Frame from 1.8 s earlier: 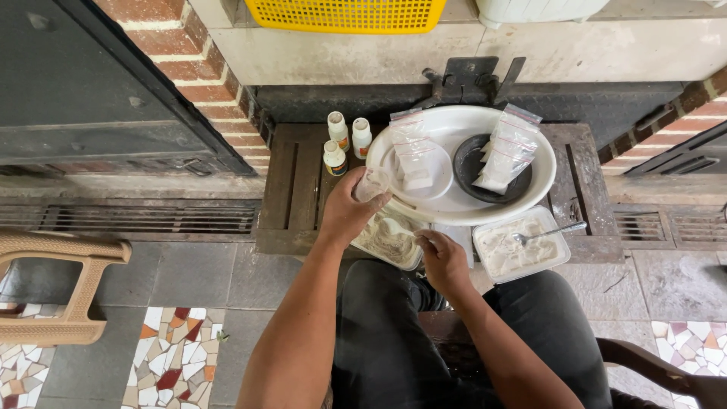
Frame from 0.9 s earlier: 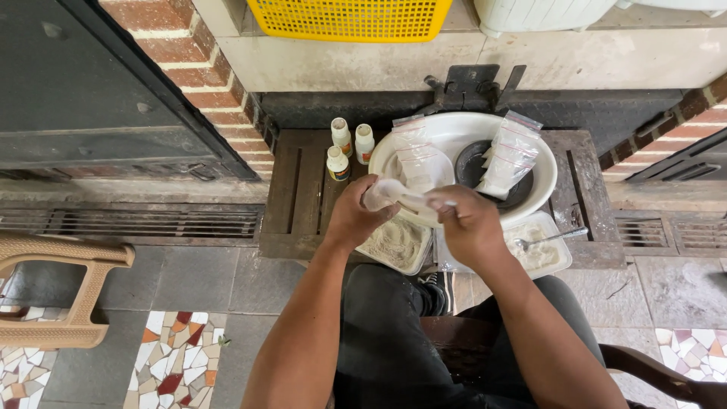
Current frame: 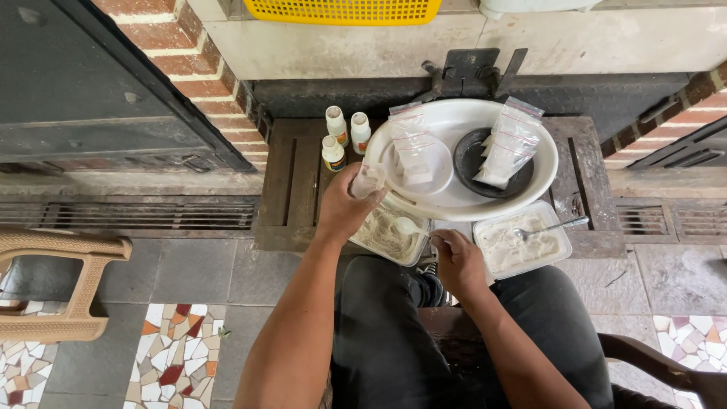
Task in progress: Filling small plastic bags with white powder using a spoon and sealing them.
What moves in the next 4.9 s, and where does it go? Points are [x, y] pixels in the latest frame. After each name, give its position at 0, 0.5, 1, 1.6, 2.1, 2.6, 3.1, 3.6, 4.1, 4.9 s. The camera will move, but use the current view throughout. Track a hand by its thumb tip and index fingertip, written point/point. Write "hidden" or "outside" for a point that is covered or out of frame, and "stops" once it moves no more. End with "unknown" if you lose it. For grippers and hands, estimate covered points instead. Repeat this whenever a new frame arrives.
white plastic spoon: [421, 231] [424, 231] [429, 180] [428, 232] [411, 227] [423, 232] [423, 231] [423, 232] [425, 230] [409, 187]
right hand: [436, 236]/[432, 234] [441, 234]/[433, 233] [471, 181]/[455, 181] [444, 234]/[434, 235] [421, 237]/[417, 231] [433, 238]/[429, 236] [436, 237]/[430, 236] [437, 237]/[433, 234] [443, 235]/[436, 232] [432, 189]/[418, 189]

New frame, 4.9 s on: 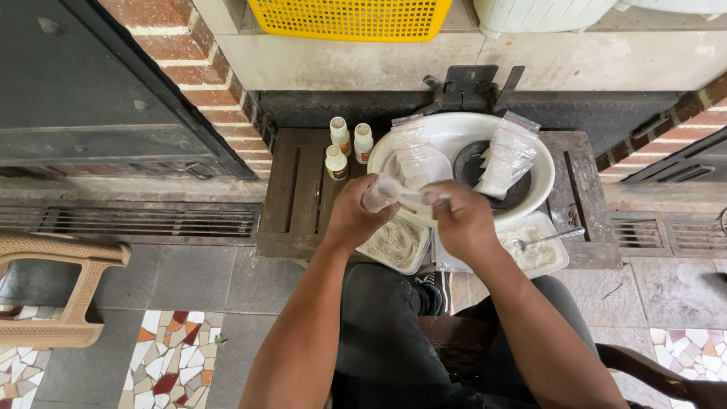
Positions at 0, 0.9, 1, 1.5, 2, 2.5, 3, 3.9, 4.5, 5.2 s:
small clear plastic bag: [378, 194] [364, 187] [365, 187] stops
white plastic spoon: [411, 195] [399, 234] [403, 231] [395, 231] [395, 233] [406, 231] [427, 184] [416, 241] [412, 242] [417, 236]
left hand: [392, 209]/[376, 178] [388, 192]/[365, 169] [385, 194]/[362, 170] [385, 195]/[362, 171] [385, 197]/[362, 172] [386, 196]/[362, 171] [390, 201]/[370, 174] [385, 197]/[364, 171] stops
right hand: [434, 198]/[419, 197] [415, 236]/[408, 232] [416, 235]/[411, 231] [407, 236]/[402, 232] [409, 236]/[404, 233] [430, 233]/[421, 231] [465, 184]/[454, 181] [433, 245]/[427, 239] stops

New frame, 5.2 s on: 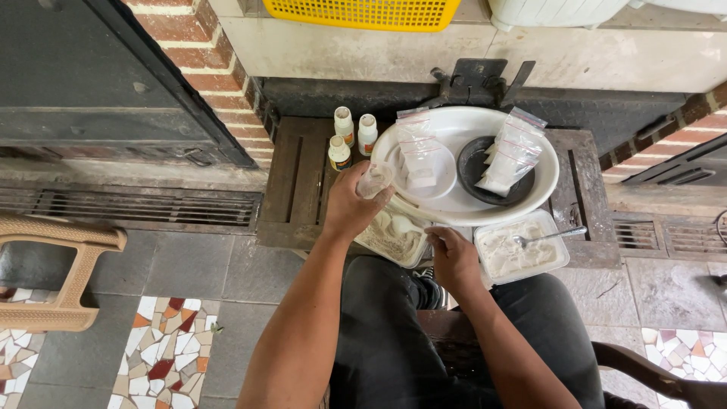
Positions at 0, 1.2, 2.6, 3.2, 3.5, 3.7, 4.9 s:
white plastic spoon: [419, 229] [451, 213] [425, 235] [426, 233] [424, 236] [428, 232] [404, 242]
right hand: [430, 237]/[426, 232] [489, 213]/[482, 214] [439, 240]/[433, 237] [443, 238]/[436, 236] [440, 238]/[433, 235] [454, 236]/[443, 232] [425, 249]/[416, 244]

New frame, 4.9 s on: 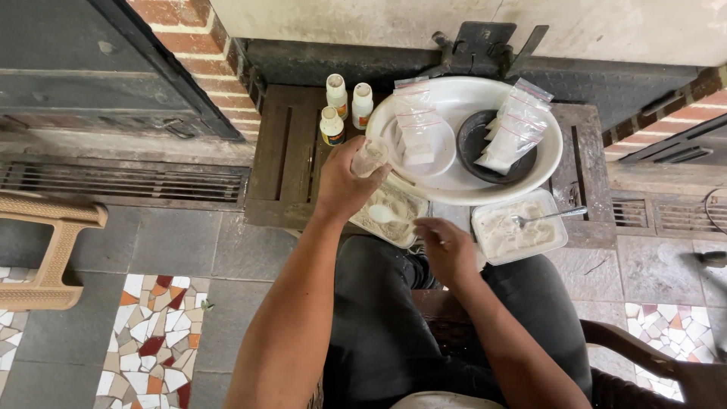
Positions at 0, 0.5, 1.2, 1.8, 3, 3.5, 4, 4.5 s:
white plastic spoon: [401, 220] [391, 217] [392, 219] [447, 199] [405, 226] stops
right hand: [423, 228]/[413, 223] [407, 221]/[402, 217] [415, 221]/[408, 218] [483, 198]/[477, 200] [425, 230]/[418, 226] [424, 229]/[416, 227] [427, 229]/[420, 226] [433, 225]/[423, 224]

